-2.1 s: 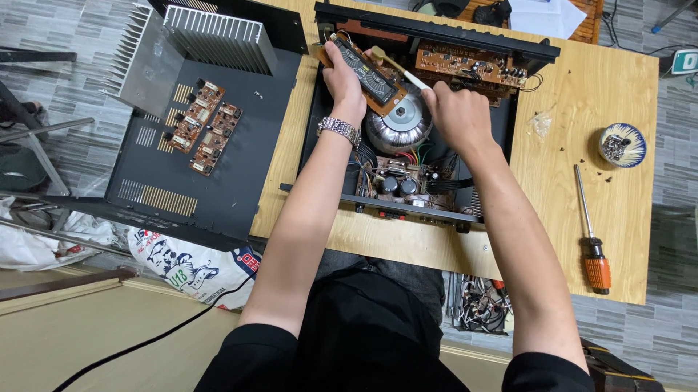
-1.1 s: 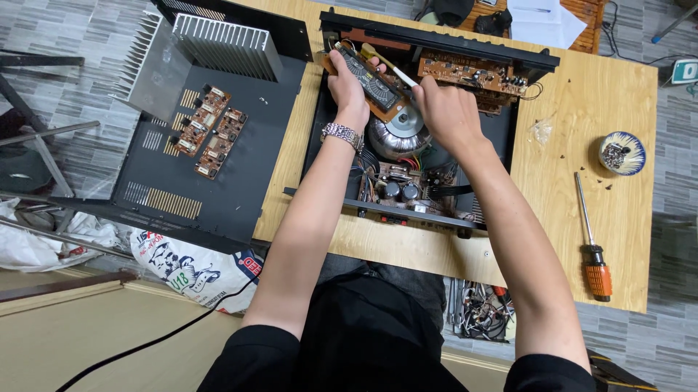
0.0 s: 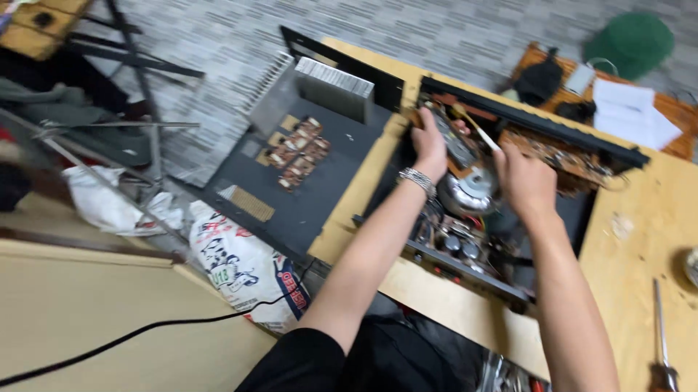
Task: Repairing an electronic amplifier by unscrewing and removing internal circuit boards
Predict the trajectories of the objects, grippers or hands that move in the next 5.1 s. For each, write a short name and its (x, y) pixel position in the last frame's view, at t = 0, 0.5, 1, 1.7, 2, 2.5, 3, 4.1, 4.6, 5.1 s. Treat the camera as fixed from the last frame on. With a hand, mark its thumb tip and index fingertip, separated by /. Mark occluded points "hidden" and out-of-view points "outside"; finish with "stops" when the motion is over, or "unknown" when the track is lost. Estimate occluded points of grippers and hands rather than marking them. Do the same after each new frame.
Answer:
left hand: (437, 97)/(447, 114) (426, 108)/(428, 126) (425, 109)/(431, 124) (428, 108)/(429, 124) (424, 108)/(424, 125) (425, 108)/(424, 124) (424, 107)/(422, 125) (423, 107)/(435, 117) stops

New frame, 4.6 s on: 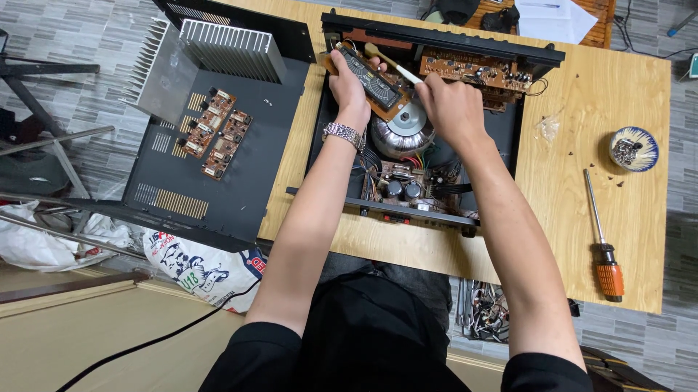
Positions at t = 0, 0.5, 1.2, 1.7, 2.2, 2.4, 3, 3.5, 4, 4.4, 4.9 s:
brown circuit board with dark display: (368, 79) (367, 80) (354, 75) (354, 78) (363, 83) (367, 82) (365, 84) (367, 82) stops
white and yellow toothbrush: (399, 68) (394, 77) (381, 82) (380, 75) (373, 68) (374, 63) (378, 72) (392, 79) (408, 104) (394, 103) (411, 121)
left hand: (332, 53)/(348, 65) (333, 51)/(350, 61) (326, 50)/(356, 54) (325, 59)/(352, 57) (331, 63)/(359, 58) (329, 63)/(346, 65) (330, 63)/(362, 60) stops
right hand: (420, 82)/(434, 92) (415, 91)/(426, 98) (402, 96)/(410, 100) (399, 89)/(406, 102) (388, 78)/(405, 83) (389, 77)/(406, 86) (397, 85)/(412, 94) (411, 93)/(427, 105) (427, 120)/(444, 126) (415, 116)/(426, 120) (430, 134)/(445, 139)

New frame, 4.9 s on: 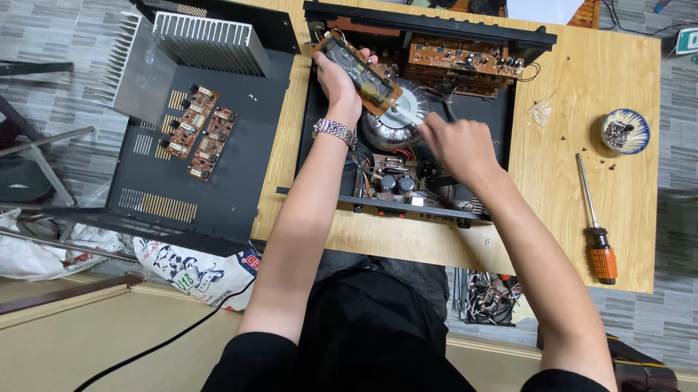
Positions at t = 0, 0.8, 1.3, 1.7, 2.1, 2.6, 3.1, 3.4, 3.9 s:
white and yellow toothbrush: (399, 113) (419, 109) (421, 93) (424, 107) (422, 107) (438, 99) (424, 104) (421, 85) (351, 45)
right hand: (420, 126)/(435, 130) (442, 128)/(455, 133) (440, 114)/(454, 124) (446, 126)/(458, 136) (444, 127)/(456, 137) (457, 121)/(472, 133) (448, 125)/(461, 136) (436, 112)/(454, 121) (370, 99)/(384, 84)

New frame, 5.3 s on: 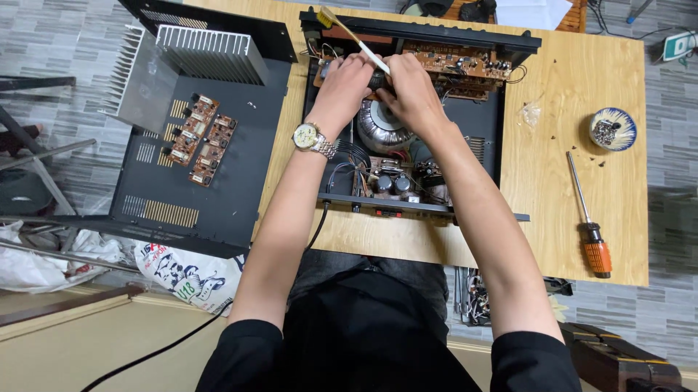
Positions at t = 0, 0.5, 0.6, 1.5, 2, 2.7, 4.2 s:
white and yellow toothbrush: (359, 42) (359, 43) (362, 41) (411, 71) (408, 91) (409, 79) (411, 74)
left hand: (368, 92)/(376, 63) (372, 93)/(379, 58) (371, 91)/(376, 62) (359, 79)/(370, 54) (358, 72)/(361, 47) (363, 80)/(369, 55) (364, 79)/(373, 50)
right hand: (383, 91)/(392, 80) (381, 91)/(390, 78) (379, 93)/(388, 70) (430, 94)/(424, 77) (430, 107)/(417, 93) (426, 102)/(418, 82) (429, 97)/(419, 78)

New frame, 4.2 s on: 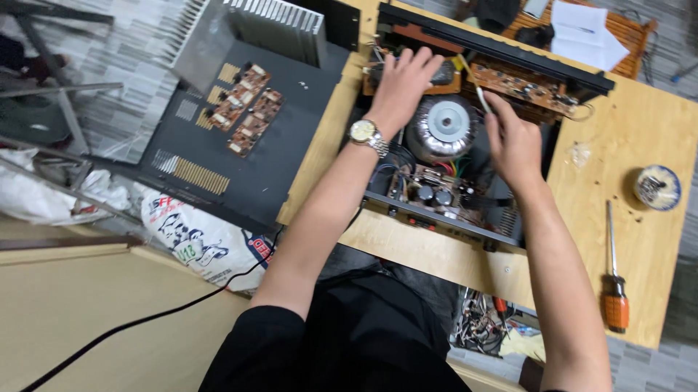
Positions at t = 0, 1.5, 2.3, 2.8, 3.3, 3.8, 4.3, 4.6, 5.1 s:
left hand: (424, 83)/(442, 55) (410, 81)/(433, 53) (404, 84)/(427, 61) (420, 79)/(427, 58) (420, 77)/(426, 56) (416, 78)/(427, 55) (424, 83)/(433, 61) (411, 82)/(432, 55) (418, 83)/(434, 65)

